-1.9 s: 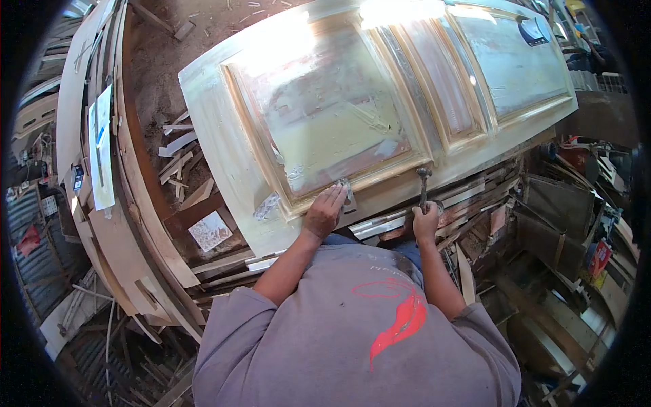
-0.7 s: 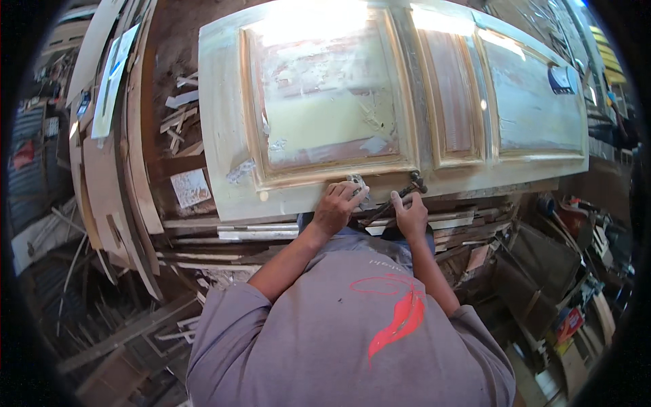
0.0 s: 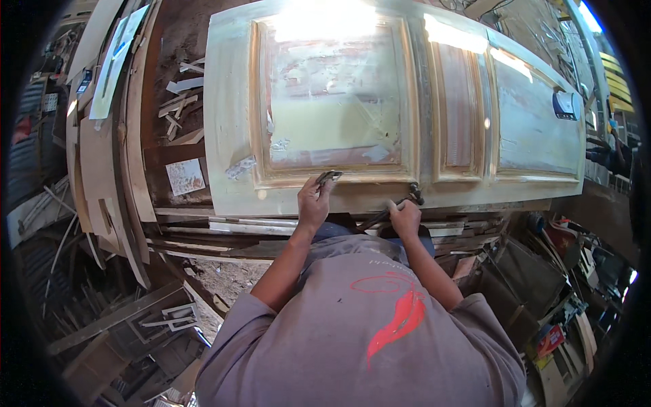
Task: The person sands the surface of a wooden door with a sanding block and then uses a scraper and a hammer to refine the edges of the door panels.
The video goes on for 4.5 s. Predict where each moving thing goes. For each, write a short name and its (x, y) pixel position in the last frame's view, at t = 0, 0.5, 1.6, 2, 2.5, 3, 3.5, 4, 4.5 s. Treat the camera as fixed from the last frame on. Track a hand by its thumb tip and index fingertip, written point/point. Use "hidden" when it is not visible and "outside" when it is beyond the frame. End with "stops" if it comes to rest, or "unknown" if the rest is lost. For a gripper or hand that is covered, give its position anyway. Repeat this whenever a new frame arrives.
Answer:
ball-peen hammer: (395, 209) (410, 207) (402, 203) stops
flat metal scraper blade: (328, 178) (318, 186) (325, 191) (347, 199) (376, 185) (386, 160) (381, 163) (378, 161) (365, 168)
left hand: (330, 183)/(330, 175) (308, 197)/(322, 182) (321, 202)/(329, 187) (341, 205)/(349, 193) (299, 181)/(278, 178) (296, 185)/(278, 179) (297, 186)/(278, 181) (296, 185)/(277, 180) (318, 183)/(300, 176)
right hand: (388, 204)/(397, 211) (410, 200)/(419, 203) (325, 210)/(336, 186) (353, 206)/(353, 194) (389, 193)/(387, 183) (398, 161)/(399, 155) (393, 162)/(385, 158) (385, 160)/(381, 154) (370, 162)/(363, 158)

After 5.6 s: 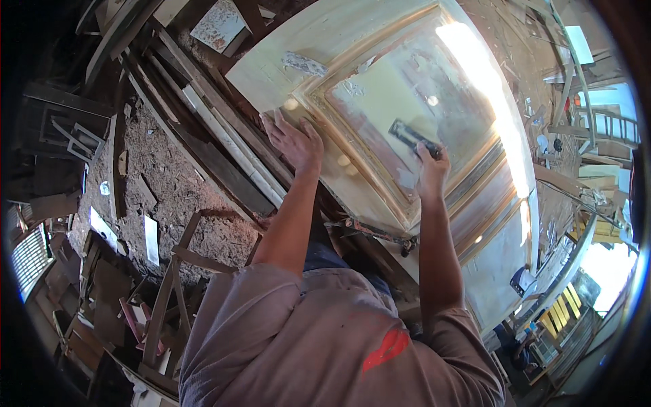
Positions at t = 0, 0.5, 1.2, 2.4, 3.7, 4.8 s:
flat metal scraper blade: (415, 139) (399, 117) (444, 97) stops
worn grey sanding block: (304, 64) (304, 64) (313, 66) (455, 130) (395, 181) (396, 186)
right hand: (419, 142)/(422, 140) (403, 127)/(410, 131) (321, 88)/(331, 81) (446, 135)/(460, 126) (388, 182)/(389, 175) (394, 190)/(392, 188)

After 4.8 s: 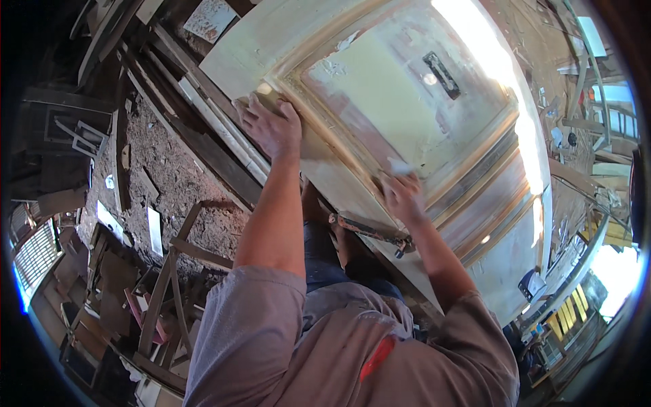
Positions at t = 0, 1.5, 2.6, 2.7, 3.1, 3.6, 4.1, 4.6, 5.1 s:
right hand: (385, 182)/(383, 180) (385, 188)/(380, 178) (376, 171)/(363, 160) (353, 134)/(340, 123) (364, 157)/(354, 149) (336, 121)/(327, 112) (321, 94)/(311, 86) (316, 92)/(304, 87) (326, 107)/(315, 99)

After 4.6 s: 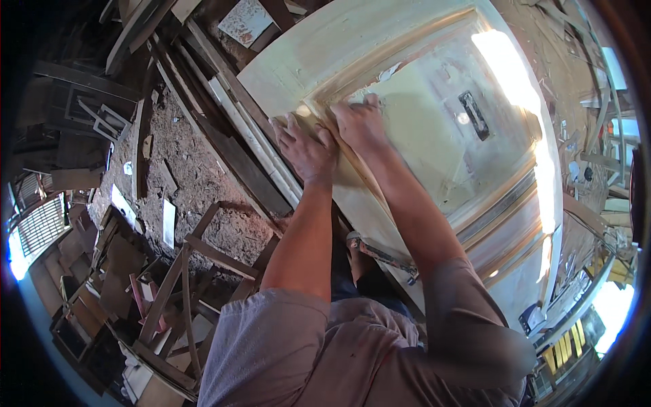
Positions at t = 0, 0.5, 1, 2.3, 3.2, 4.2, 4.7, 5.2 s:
right hand: (345, 117)/(334, 111) (354, 134)/(344, 125) (361, 150)/(350, 142) (348, 125)/(338, 114) (345, 126)/(336, 118) (373, 175)/(368, 167) (375, 173)/(369, 164) (378, 180)/(377, 172)

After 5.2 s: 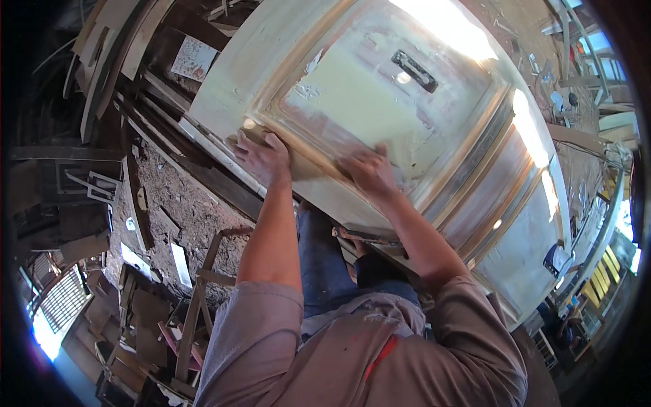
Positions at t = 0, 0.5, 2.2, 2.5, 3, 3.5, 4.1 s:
worn grey sanding block: hidden hidden (423, 238) (424, 238) (418, 243) (408, 250) (409, 255)
left hand: (267, 134)/(237, 130) (267, 136)/(239, 134) (316, 304)/(317, 295) (306, 313)/(308, 310) (308, 194)/(311, 173) (313, 189)/(317, 173) (399, 62)/(403, 55)
right hand: (344, 166)/(340, 159) (335, 166)/(332, 160) (398, 226)/(407, 220) (398, 231)/(407, 223) (399, 247)/(407, 246) (406, 244)/(420, 243) (407, 234)/(425, 236)

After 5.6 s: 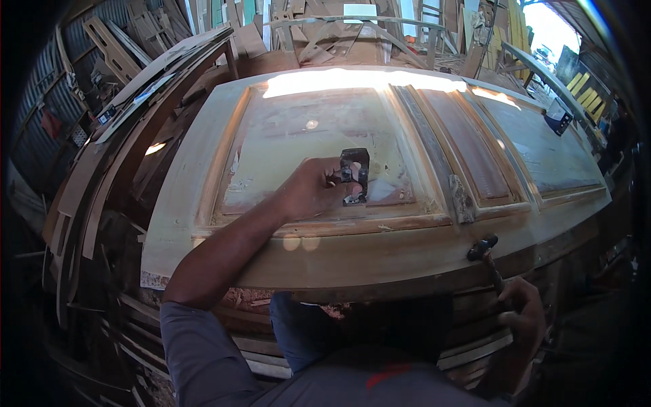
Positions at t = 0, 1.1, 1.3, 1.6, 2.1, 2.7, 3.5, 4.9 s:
ball-peen hammer: (495, 277) (424, 166) (423, 166) (426, 165) (432, 156) (435, 157) (412, 156) (406, 163)
right hand: (510, 298)/(504, 296) (440, 182)/(441, 163) (439, 181)/(440, 162) (440, 182)/(443, 161) (443, 176)/(447, 157) (443, 174)/(447, 154) (439, 177)/(438, 176) (431, 186)/(434, 181)

